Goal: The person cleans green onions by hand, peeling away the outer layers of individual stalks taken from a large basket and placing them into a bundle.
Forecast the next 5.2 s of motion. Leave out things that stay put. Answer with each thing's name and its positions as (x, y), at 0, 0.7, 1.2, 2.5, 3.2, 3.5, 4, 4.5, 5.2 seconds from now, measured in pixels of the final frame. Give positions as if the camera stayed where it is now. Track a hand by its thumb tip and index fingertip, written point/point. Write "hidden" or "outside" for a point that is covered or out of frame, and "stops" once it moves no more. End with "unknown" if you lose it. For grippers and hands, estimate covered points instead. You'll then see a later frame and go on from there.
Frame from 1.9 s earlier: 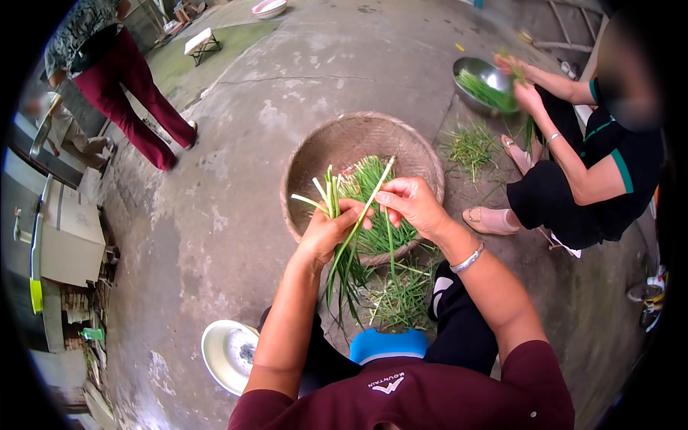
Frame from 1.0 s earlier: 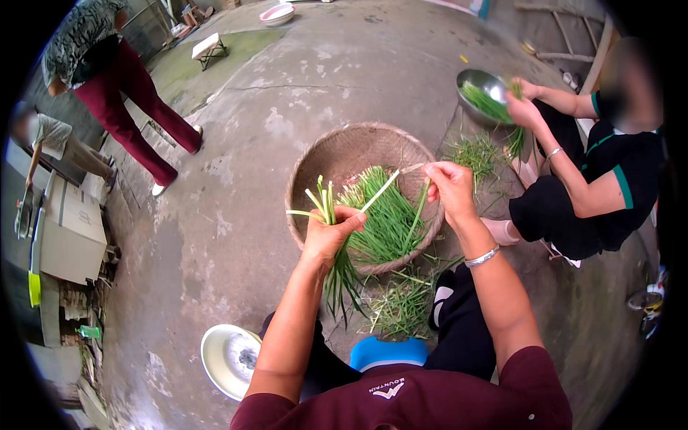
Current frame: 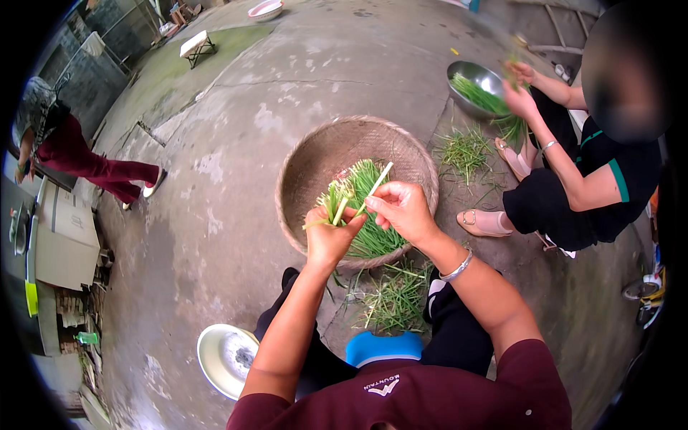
bunch of green onions: (334, 220) (338, 225) (359, 219) (339, 235) (335, 243) (340, 244) (350, 227) (354, 223) (336, 241)
left hand: (362, 217)/(354, 217) (357, 219)/(352, 224) (370, 220)/(367, 216) (371, 226)/(363, 229) (364, 224)/(361, 222) (373, 230)/(371, 206) (380, 225)/(380, 205) (383, 223)/(382, 201) (371, 224)/(367, 204)
right hand: (370, 202)/(370, 203) (370, 205)/(370, 211) (380, 199)/(381, 207) (372, 205)/(371, 208) (394, 183)/(393, 178) (383, 205)/(377, 190) (391, 201)/(382, 191) (391, 195)/(384, 188) (386, 186)/(391, 185)

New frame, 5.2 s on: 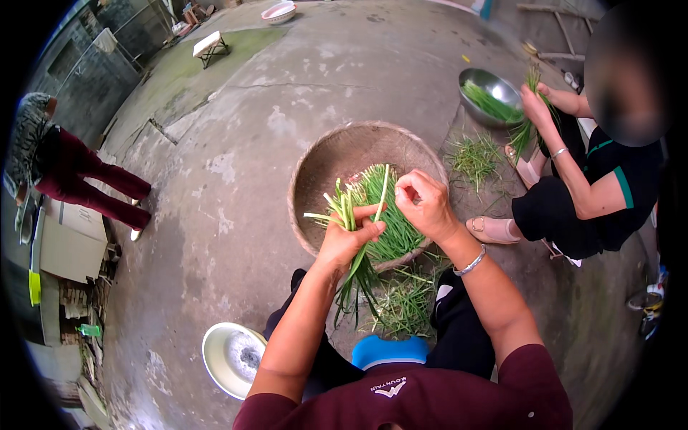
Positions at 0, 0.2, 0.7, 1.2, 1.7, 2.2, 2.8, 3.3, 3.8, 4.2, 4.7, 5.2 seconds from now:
bunch of green onions: (350, 245) (352, 243) (354, 245) (350, 244) (356, 242) (359, 246) (347, 244) (359, 222) (352, 230) (355, 228) (355, 224) (323, 233)
left hand: (385, 229)/(382, 209) (385, 227)/(381, 207) (385, 228)/(383, 210) (375, 216)/(379, 211) (376, 213)/(382, 214) (382, 221)/(389, 227) (371, 218)/(375, 219) (381, 229)/(378, 227) (380, 226)/(375, 222) (383, 223)/(376, 219) (379, 216)/(376, 216) (344, 200)/(345, 204)
right hand: (401, 193)/(406, 191) (393, 202)/(393, 195) (396, 192)/(400, 191) (442, 163)/(444, 165) (396, 210)/(399, 213) (396, 204)/(396, 207) (422, 262)/(427, 260) (416, 197)/(404, 188) (405, 211)/(408, 209) (404, 198)/(402, 197) (396, 187)/(393, 196) (387, 232)/(389, 236)

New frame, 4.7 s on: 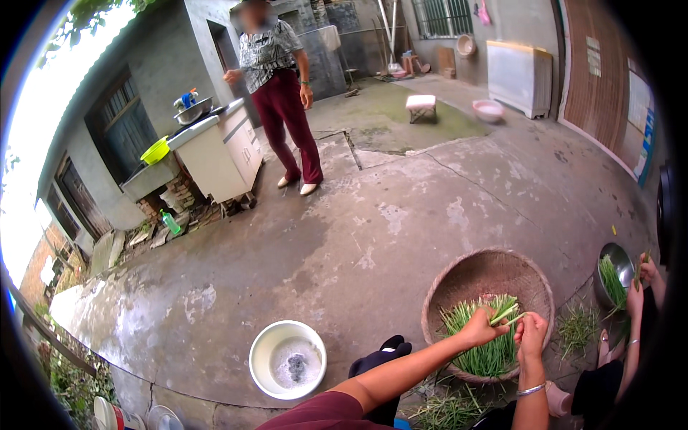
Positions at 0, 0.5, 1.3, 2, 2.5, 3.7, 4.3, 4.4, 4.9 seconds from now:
bunch of green onions: (486, 325) (463, 317) (482, 328) (484, 331) (479, 337) (476, 334) (479, 337) (483, 339) (481, 334)
left hand: (505, 328)/(503, 327) (493, 303)/(490, 306) (504, 332)/(499, 332) (503, 339)/(498, 335) (505, 345)/(500, 340) (500, 339)/(498, 336) (501, 342)/(502, 335) (506, 344)/(506, 337) (499, 338)/(502, 333)
right hand: (526, 314)/(520, 320) (500, 344)/(498, 348) (511, 330)/(509, 334) (515, 327)/(512, 334) (509, 329)/(510, 331) (510, 326)/(512, 327) (506, 324)/(506, 325) (509, 325)/(509, 326) (503, 322)/(503, 320)

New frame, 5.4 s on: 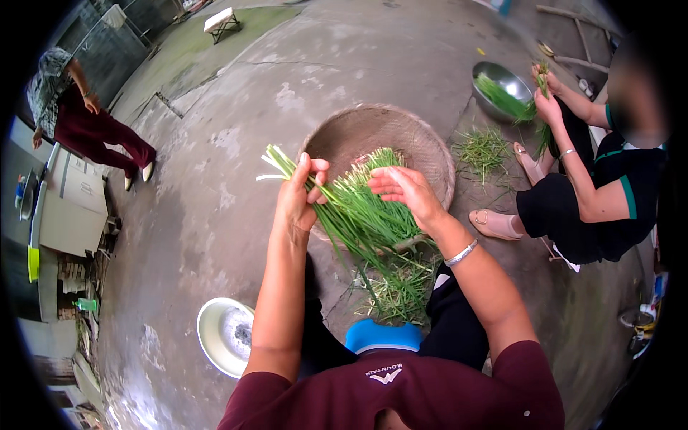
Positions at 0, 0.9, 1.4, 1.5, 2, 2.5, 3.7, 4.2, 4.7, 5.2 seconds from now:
bunch of green onions: (328, 202) (285, 204) (269, 219) (259, 222) (258, 213) (276, 210) (278, 217) (300, 225) (334, 214) (339, 213)
single green onion stalk: hidden hidden hidden hidden hidden hidden (379, 213) (386, 178) (386, 187) (352, 190)
left hand: (301, 155)/(322, 167) (238, 167)/(258, 159) (214, 177)/(232, 174) (223, 174)/(240, 179) (242, 167)/(262, 186) (273, 169)/(292, 190) (258, 163)/(275, 179) (296, 167)/(306, 184) (338, 169)/(339, 166) (340, 171)/(345, 164)
right hand: (392, 167)/(375, 175) (369, 197)/(359, 212) (375, 210)/(372, 221) (374, 224)/(372, 233) (368, 237)/(369, 240) (367, 236)/(367, 232) (373, 203)/(373, 204) (388, 188)/(389, 187) (389, 197)/(389, 192) (379, 223)/(381, 212)

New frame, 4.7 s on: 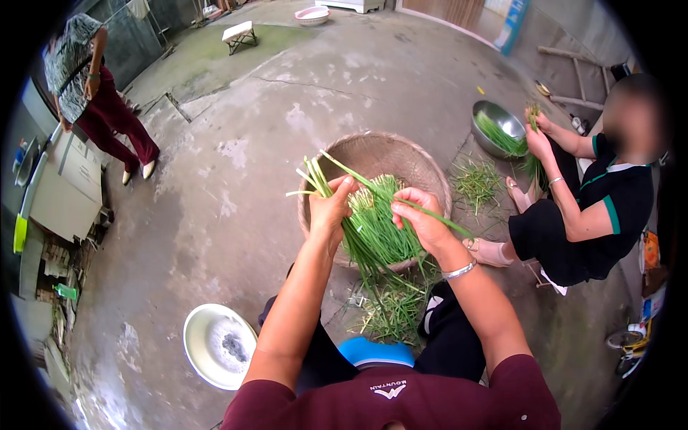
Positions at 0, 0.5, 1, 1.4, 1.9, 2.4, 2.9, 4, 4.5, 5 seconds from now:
bunch of green onions: (342, 220) (348, 219) (361, 225) (350, 224) (357, 230) (343, 224) (360, 227) (370, 234) (367, 240) (357, 232)
single green onion stalk: (391, 198) (361, 199) (381, 203) (369, 202) (378, 203) (358, 201) (381, 210) (392, 217) (381, 222) (369, 218)
left hand: (350, 179)/(350, 178) (353, 180)/(356, 176) (375, 193)/(380, 193) (366, 188)/(367, 187) (373, 197)/(373, 197) (357, 190)/(356, 189) (385, 203)/(377, 203) (398, 220)/(392, 219) (386, 212)/(390, 217) (368, 194)/(377, 194)
right hand: (394, 206)/(394, 202) (383, 229)/(386, 219) (395, 210)/(397, 204) (403, 213)/(404, 216) (389, 215)/(390, 209) (402, 281)/(403, 278) (400, 196)/(397, 198) (402, 194)/(402, 204) (426, 176)/(425, 191) (413, 203)/(415, 209)

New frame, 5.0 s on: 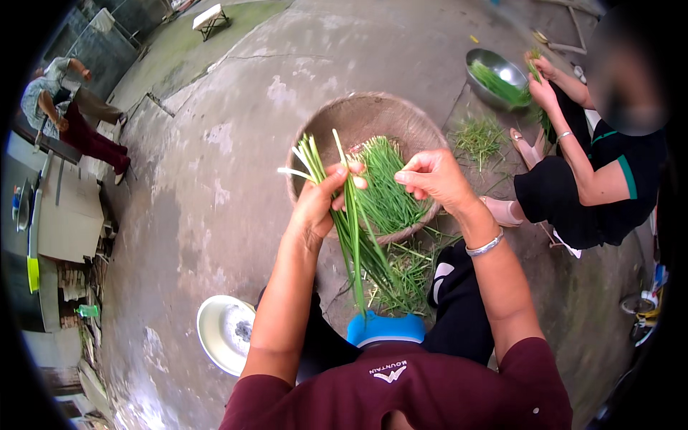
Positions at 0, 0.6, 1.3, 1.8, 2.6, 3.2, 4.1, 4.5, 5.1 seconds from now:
bunch of green onions: (340, 213) (303, 197) (268, 203) (236, 199) (249, 193) (252, 195) (252, 194) (259, 196) (320, 206)
single green onion stalk: (351, 196) (310, 172) (288, 183) (253, 191) hidden hidden hidden hidden hidden
single green onion stalk: hidden hidden hidden hidden hidden hidden hidden (358, 212) (340, 154)
left hand: (346, 170)/(358, 167) (275, 147)/(282, 143) (219, 157)/(228, 156) (217, 164)/(229, 161) (248, 160)/(266, 173) (252, 161)/(269, 173) (256, 160)/(270, 172) (260, 159)/(273, 171) (333, 164)/(331, 163)
right hand: (399, 175)/(403, 180) (398, 191)/(393, 195) (412, 194)/(404, 193) (405, 230)/(405, 225) (360, 219)/(362, 217) (351, 220)/(353, 222) (352, 229)/(358, 225) (357, 209)/(358, 213) (386, 175)/(374, 182)

